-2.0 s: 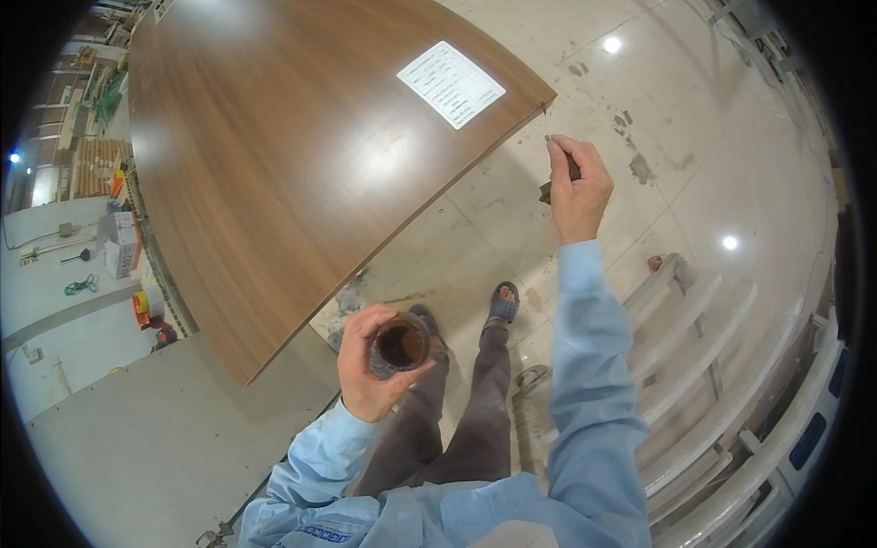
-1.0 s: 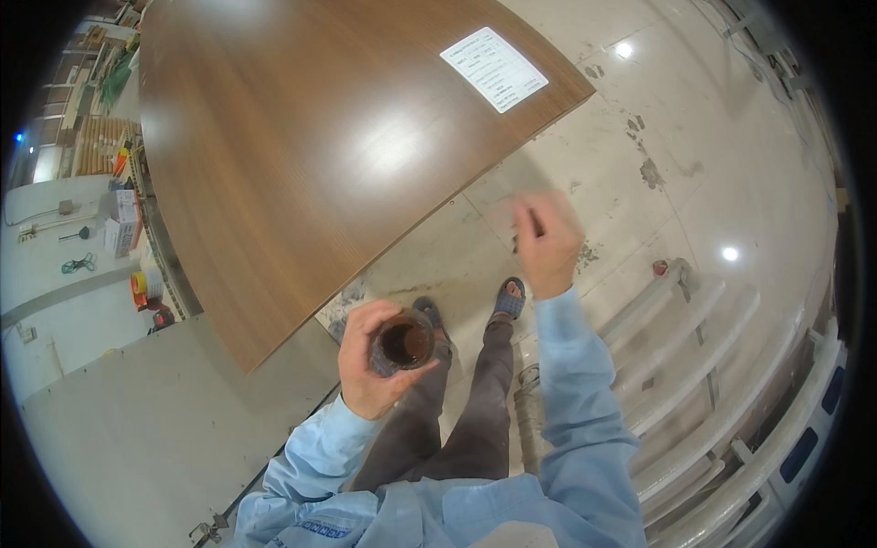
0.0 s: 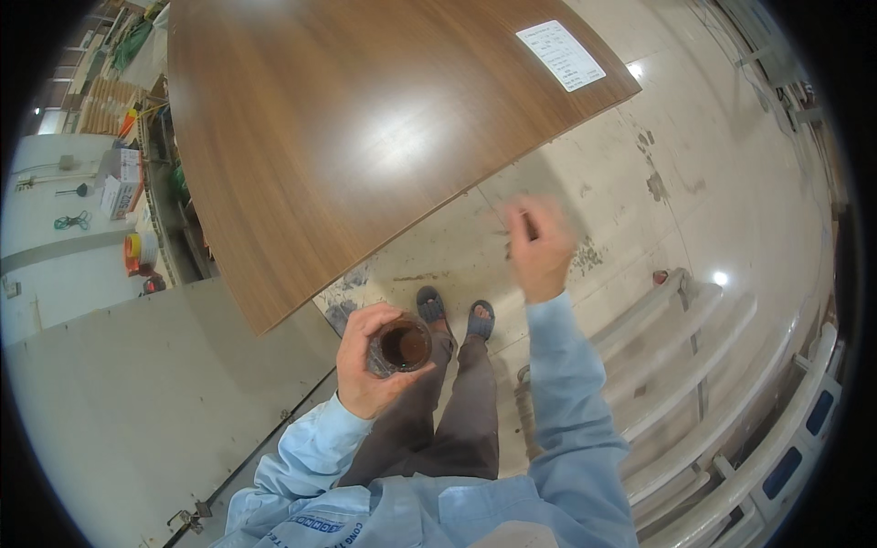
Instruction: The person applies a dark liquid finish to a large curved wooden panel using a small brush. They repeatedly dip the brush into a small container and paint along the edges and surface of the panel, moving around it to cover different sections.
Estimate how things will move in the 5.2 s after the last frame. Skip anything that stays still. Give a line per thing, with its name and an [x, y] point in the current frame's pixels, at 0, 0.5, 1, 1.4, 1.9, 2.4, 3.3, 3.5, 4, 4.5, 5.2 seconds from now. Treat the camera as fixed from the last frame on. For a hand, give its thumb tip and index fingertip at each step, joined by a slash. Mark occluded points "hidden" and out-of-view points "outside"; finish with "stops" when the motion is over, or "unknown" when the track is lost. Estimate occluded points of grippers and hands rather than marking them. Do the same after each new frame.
small jar of brown stain: [401, 347] [414, 360] [408, 369] [377, 371] [348, 352] [360, 350] [338, 345] [344, 346] [330, 367] [346, 371] [349, 376]
small thin paintbrush: [496, 210] [554, 151] [552, 153] [439, 232] [376, 346] [353, 356] [358, 358] [358, 359] [479, 208] [449, 219] [439, 234]
left hand: [429, 364]/[396, 312] [450, 379]/[409, 325] [444, 390]/[399, 339] [413, 390]/[367, 343] [366, 366]/[330, 332] [373, 366]/[343, 332] [357, 361]/[322, 328] [364, 361]/[328, 328] [354, 380]/[320, 346] [372, 386]/[338, 349] [373, 392]/[338, 355]
right hand: [513, 212]/[511, 201] [553, 176]/[554, 167] [568, 164]/[566, 159] [458, 249]/[450, 242] [405, 357]/[394, 349] [378, 370]/[371, 365] [373, 365]/[368, 356] [382, 367]/[376, 363] [482, 233]/[483, 224] [459, 226]/[459, 217] [444, 240]/[443, 232]

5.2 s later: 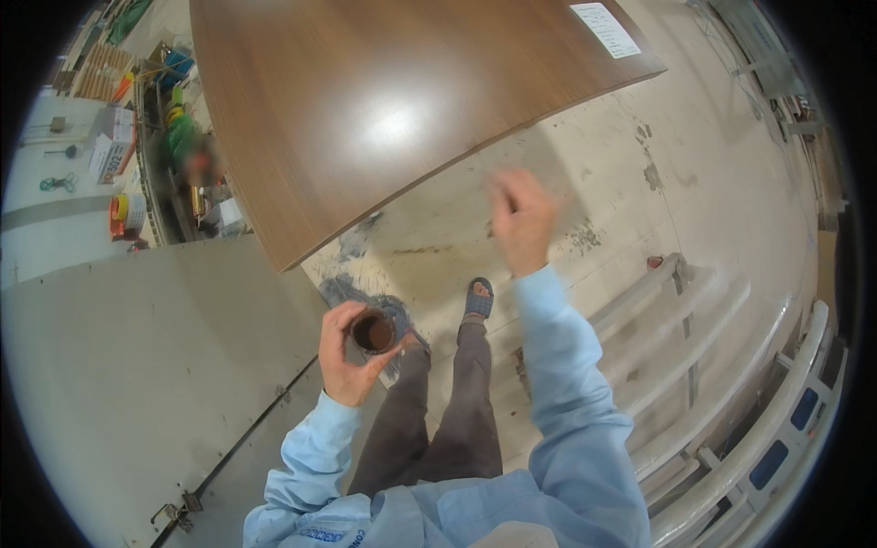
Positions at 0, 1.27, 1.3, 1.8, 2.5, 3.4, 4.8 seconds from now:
small jar of brown stain: [373, 332] [328, 354] [327, 355] [323, 358] [320, 358] [334, 348] [351, 347]
small thin paintbrush: [486, 174] [368, 244] [380, 239] [405, 224] [424, 211] [461, 183] [410, 221]
left hand: [398, 350]/[362, 307] [355, 366]/[316, 334] [353, 366]/[314, 335] [347, 367]/[309, 336] [347, 368]/[308, 338] [358, 361]/[321, 326] [376, 358]/[337, 324]
right hand: [491, 180]/[490, 171] [392, 256]/[386, 249] [392, 255]/[387, 248] [403, 247]/[402, 238] [419, 235]/[416, 227] [477, 197]/[477, 188] [424, 239]/[419, 231]

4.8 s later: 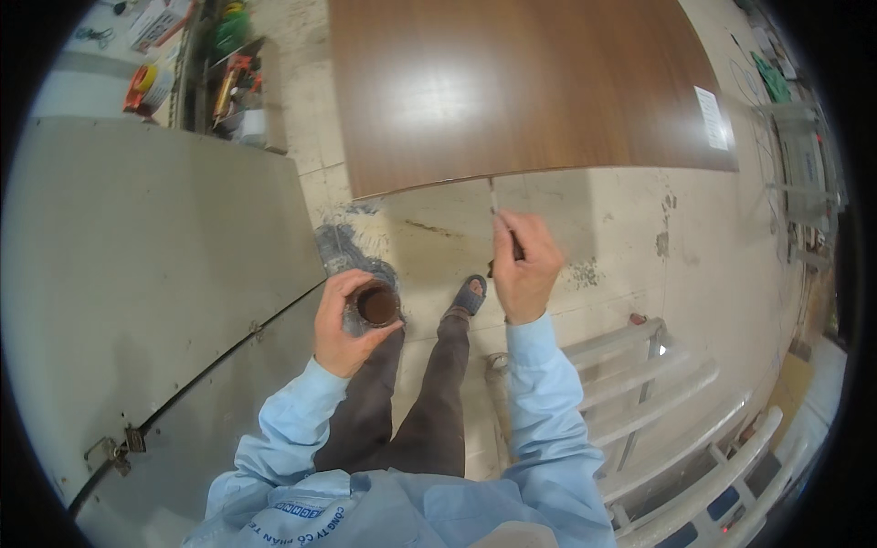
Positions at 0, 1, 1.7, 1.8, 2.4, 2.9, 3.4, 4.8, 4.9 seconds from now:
small jar of brown stain: [374, 307] [342, 310] [340, 308] [341, 308] [343, 307] [346, 305] [341, 302] [347, 304] [349, 305]
small thin paintbrush: [493, 201] [423, 214] [419, 217] [403, 217] [396, 224] [408, 212] [411, 209] [516, 201] [549, 195]
left hand: [395, 326]/[368, 278] [364, 327]/[330, 283] [363, 325]/[330, 282] [364, 323]/[330, 282] [364, 325]/[332, 281] [373, 322]/[335, 280] [368, 321]/[328, 280] [372, 325]/[339, 277] [375, 326]/[344, 276]
right hand: [500, 224]/[499, 215] [425, 233]/[427, 224] [423, 237]/[424, 229] [414, 243]/[412, 236] [407, 247]/[405, 236] [426, 232]/[422, 221] [430, 225]/[427, 216] [508, 219]/[510, 213] [528, 219]/[530, 213]

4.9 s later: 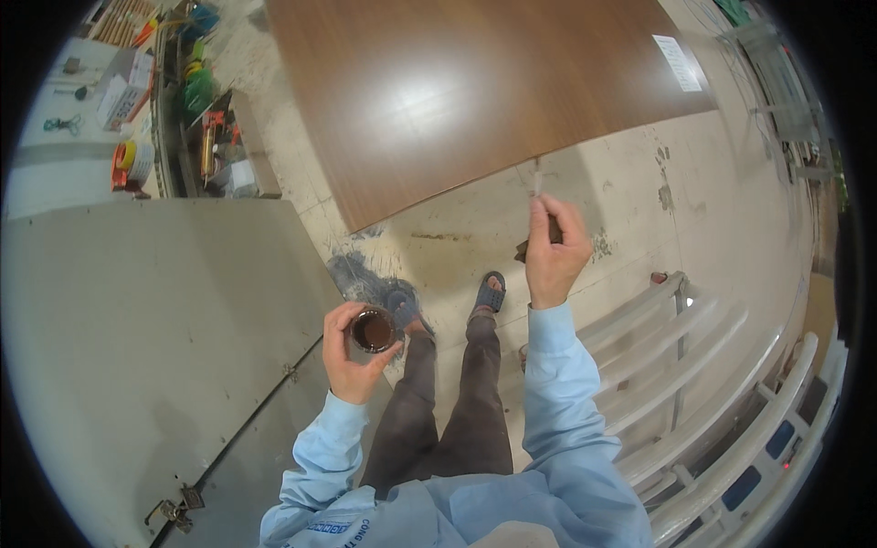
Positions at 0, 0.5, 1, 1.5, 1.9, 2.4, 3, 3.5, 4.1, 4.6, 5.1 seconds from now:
small jar of brown stain: [371, 332] [399, 321] [449, 295] [505, 277] [524, 275] [530, 279] [374, 270] [268, 82] [252, 32] outside outside
small thin paintbrush: [537, 182] [574, 166] [640, 138] [675, 126] [664, 124] [690, 117] [687, 187] [245, 60] [245, 11] outside outside
left hand: [400, 345]/[360, 306] [428, 337]/[394, 294] [474, 318]/[448, 266] [519, 303]/[510, 246] [543, 302]/[524, 244] [548, 309]/[535, 251] [442, 304]/[355, 224] [288, 119]/[259, 50] [258, 68]/[255, 2] outside outside
right hand: [522, 211]/[523, 204] [586, 182]/[586, 178] [644, 150]/[643, 147] [670, 144]/[668, 140] [672, 140]/[671, 136] [690, 134]/[688, 132] [689, 195]/[684, 188] [284, 48]/[266, 40] outside outside outside

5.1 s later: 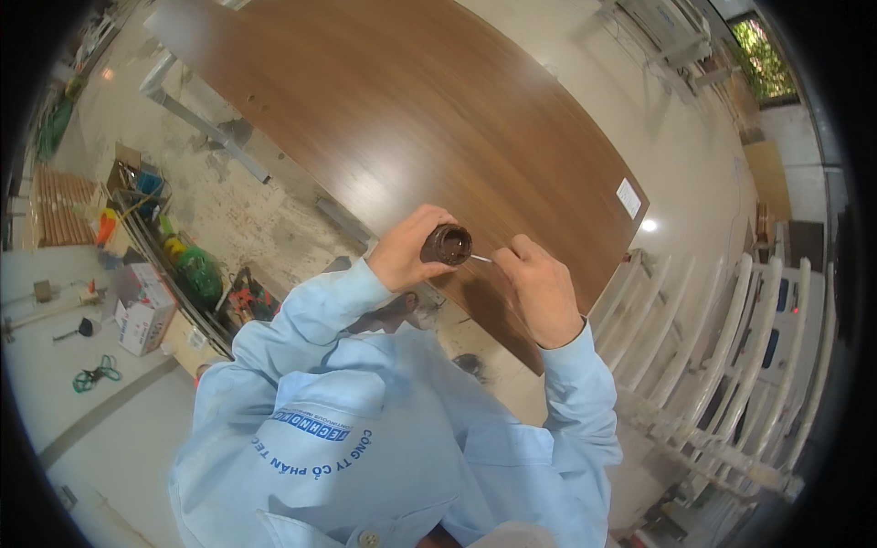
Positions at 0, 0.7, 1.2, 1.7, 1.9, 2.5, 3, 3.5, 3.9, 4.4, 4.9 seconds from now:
small jar of brown stain: [447, 245] [425, 222] [417, 238] [435, 253] [429, 251] [410, 306] [405, 311] [402, 311] [399, 308] [398, 308] [392, 302]
small thin paintbrush: [481, 258] [446, 249] [440, 273] [445, 318] [490, 376] [519, 369] [525, 373] [520, 367] [520, 365] [501, 349] [514, 365]
left hand: [453, 272]/[454, 223] [414, 247]/[444, 209] [402, 263]/[438, 228] [421, 271]/[458, 243] [409, 275]/[447, 245] [388, 323]/[432, 303] [383, 327]/[427, 309] [382, 334]/[420, 304] [379, 332]/[418, 300] [377, 332]/[415, 299] [373, 326]/[409, 293]
right hand: [500, 273]/[505, 270] [456, 265]/[460, 263] [446, 299]/[449, 291] [448, 335]/[454, 334] [488, 380]/[490, 382] [514, 373]/[516, 374] [516, 377]/[519, 377] [514, 372]/[516, 372] [512, 369]/[515, 370] [495, 356]/[498, 356] [505, 369]/[508, 369]

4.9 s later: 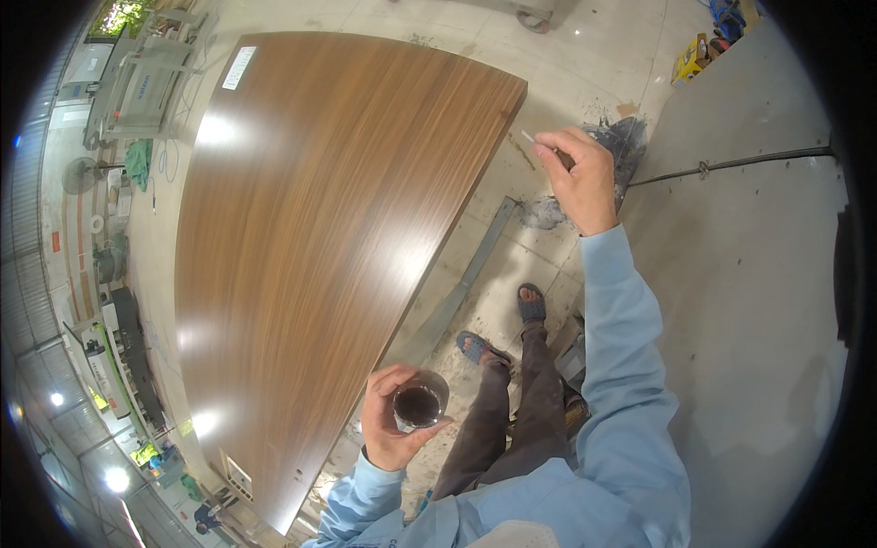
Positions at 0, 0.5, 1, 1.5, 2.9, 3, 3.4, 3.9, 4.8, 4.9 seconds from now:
small jar of brown stain: [419, 401] [419, 404] [418, 405] [419, 406] [419, 425] [419, 426] [419, 428] [419, 421] [431, 401] [434, 399]
small thin paintbrush: [528, 136] [499, 181] [511, 165] [510, 176] [458, 264] [451, 278] [441, 294] [471, 237] [546, 93] [539, 129]
left hand: [457, 424]/[409, 373] [455, 427]/[408, 376] [453, 429]/[408, 377] [454, 430]/[409, 378] [455, 444]/[410, 395] unknown
right hand: [540, 151]/[539, 145] [515, 188]/[511, 180] [529, 174]/[526, 167] [526, 185]/[523, 177] [467, 291]/[463, 283] [465, 294]/[460, 287] [467, 287]/[462, 278] [488, 242]/[485, 234] [554, 122]/[553, 114] [548, 131]/[548, 123]

